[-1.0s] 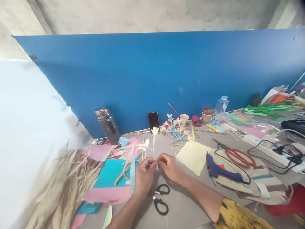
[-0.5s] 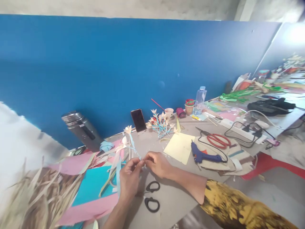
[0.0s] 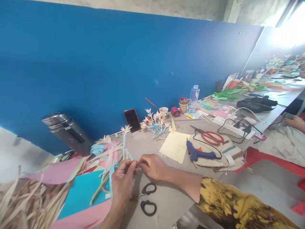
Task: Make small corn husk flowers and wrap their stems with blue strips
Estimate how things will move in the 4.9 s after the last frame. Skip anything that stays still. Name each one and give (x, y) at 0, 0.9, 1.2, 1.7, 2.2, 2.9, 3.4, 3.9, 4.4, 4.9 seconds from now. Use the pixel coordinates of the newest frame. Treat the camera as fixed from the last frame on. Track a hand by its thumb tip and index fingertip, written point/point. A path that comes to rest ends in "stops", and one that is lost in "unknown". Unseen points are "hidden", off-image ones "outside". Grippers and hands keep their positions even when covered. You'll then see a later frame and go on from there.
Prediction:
corn husk flower sprig with blue stem: (126, 146) (139, 149) (145, 143) (143, 145) (144, 145) (142, 147) (143, 147) (145, 150) stops
left hand: (135, 162)/(135, 164) (142, 167)/(145, 169) (131, 162)/(133, 168) (141, 165)/(143, 167) (135, 164)/(132, 176) (142, 165)/(143, 163) (142, 166)/(144, 168) (144, 169)/(143, 173) (142, 168)/(143, 172) (145, 167)/(145, 172)
right hand: (142, 166)/(139, 168) (139, 163)/(141, 166) (142, 156)/(145, 160) (140, 159)/(143, 162) (140, 159)/(144, 163) (141, 160)/(142, 159) (143, 152)/(145, 154) (144, 154)/(148, 158) (143, 154)/(146, 156) (145, 154)/(146, 155)

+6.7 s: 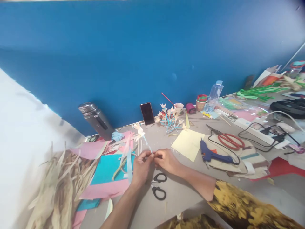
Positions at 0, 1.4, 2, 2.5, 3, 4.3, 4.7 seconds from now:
corn husk flower sprig with blue stem: (145, 140) (167, 132) (150, 133) (149, 133) stops
left hand: (153, 155)/(154, 155) (140, 172)/(143, 185) (137, 192)/(137, 201) (137, 181)/(140, 198) (149, 185)/(146, 204) (126, 171)/(129, 175) (109, 169)/(113, 172)
right hand: (155, 161)/(154, 165) (177, 154)/(176, 156) (163, 146)/(161, 148) (160, 145)/(160, 146) (160, 149)/(160, 151) (175, 185)/(186, 194) (176, 184)/(187, 192)

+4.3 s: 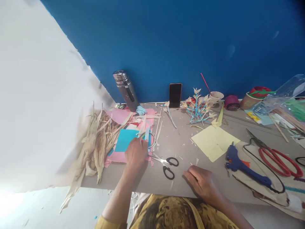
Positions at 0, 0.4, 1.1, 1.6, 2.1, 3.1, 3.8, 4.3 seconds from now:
black-handled scissors: (164, 163) (164, 163) (164, 163) (164, 163) (164, 164) (185, 165) (184, 159) hidden
dried corn husk bunch with stalk end: hidden hidden hidden hidden hidden (82, 140) (78, 125) (169, 149)
left hand: (144, 142)/(146, 146) (131, 135)/(133, 139) (114, 136)/(116, 135) (130, 121)/(131, 124) (111, 142)/(111, 150) (90, 145)/(86, 146) (86, 140)/(91, 140) (171, 157)/(172, 164)
right hand: (185, 172)/(194, 183) (187, 172)/(195, 182) (188, 171)/(196, 183) (188, 171)/(196, 183) (169, 166)/(170, 165) (191, 170)/(189, 171) (188, 164)/(187, 158) (174, 153)/(174, 155)

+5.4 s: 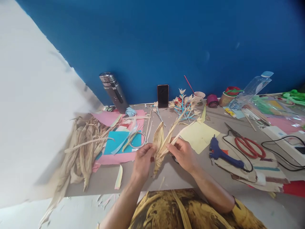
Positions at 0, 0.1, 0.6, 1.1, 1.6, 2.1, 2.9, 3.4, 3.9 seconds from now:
dried corn husk bunch with stalk end: (161, 148) (161, 147) (162, 150) (163, 153) (164, 154) (162, 159) (160, 156) (150, 147) (135, 139)
narrow corn husk leaf: hidden hidden hidden hidden hidden hidden hidden (172, 147) (182, 149)
left hand: (156, 147)/(158, 151) (159, 147)/(159, 148) (162, 146)/(162, 150) (163, 148)/(163, 148) (165, 149)/(166, 149) (164, 150)/(166, 149) (162, 148)/(161, 152) (147, 132)/(146, 140) (128, 125)/(127, 132)
right hand: (167, 144)/(168, 149) (167, 145)/(167, 149) (165, 143)/(168, 147) (167, 144)/(167, 146) (165, 144)/(166, 145) (165, 143)/(164, 143) (164, 143)/(167, 143) (176, 148)/(174, 170) (177, 151)/(178, 160)

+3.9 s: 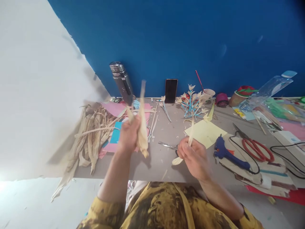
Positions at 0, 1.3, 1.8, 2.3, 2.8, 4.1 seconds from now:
narrow corn husk leaf: (189, 143) (181, 134) (188, 136) (180, 133) (178, 138) (178, 134)
broad corn husk leaf: hidden (161, 151) (169, 157) (161, 151) (166, 144) (171, 152)
tapered corn husk offcut: hidden hidden (166, 133) (125, 138) stops
right hand: (184, 145)/(183, 154) (172, 128)/(180, 134) (177, 132)/(179, 135) (171, 127)/(173, 131) (170, 134)/(174, 145) (171, 133)/(172, 139)

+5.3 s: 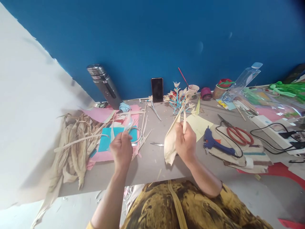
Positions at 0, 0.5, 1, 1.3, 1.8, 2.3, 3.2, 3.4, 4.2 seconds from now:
narrow corn husk leaf: (184, 126) (170, 132) (175, 135) (170, 138) (167, 128) (170, 133) (174, 130) (167, 132) (171, 127)
broad corn husk leaf: (171, 143) (162, 136) (165, 139) (163, 145) (161, 141) (164, 152) (169, 154) (167, 156) (166, 155)
thin corn husk sliver: (141, 144) (135, 154) stops
left hand: (136, 134)/(140, 141) (156, 134)/(158, 143) (155, 136)/(158, 145) (157, 130)/(155, 134) (153, 128)/(156, 137) (161, 128)/(157, 137) (165, 130)/(162, 140) (160, 128)/(161, 135) (159, 127)/(158, 138)
right hand: (173, 126)/(174, 135) (163, 130)/(167, 139) (168, 132)/(170, 140) (165, 134)/(170, 145) (161, 126)/(166, 136) (163, 130)/(169, 141) (169, 129)/(171, 138) (166, 132)/(166, 137) (165, 124)/(167, 134)

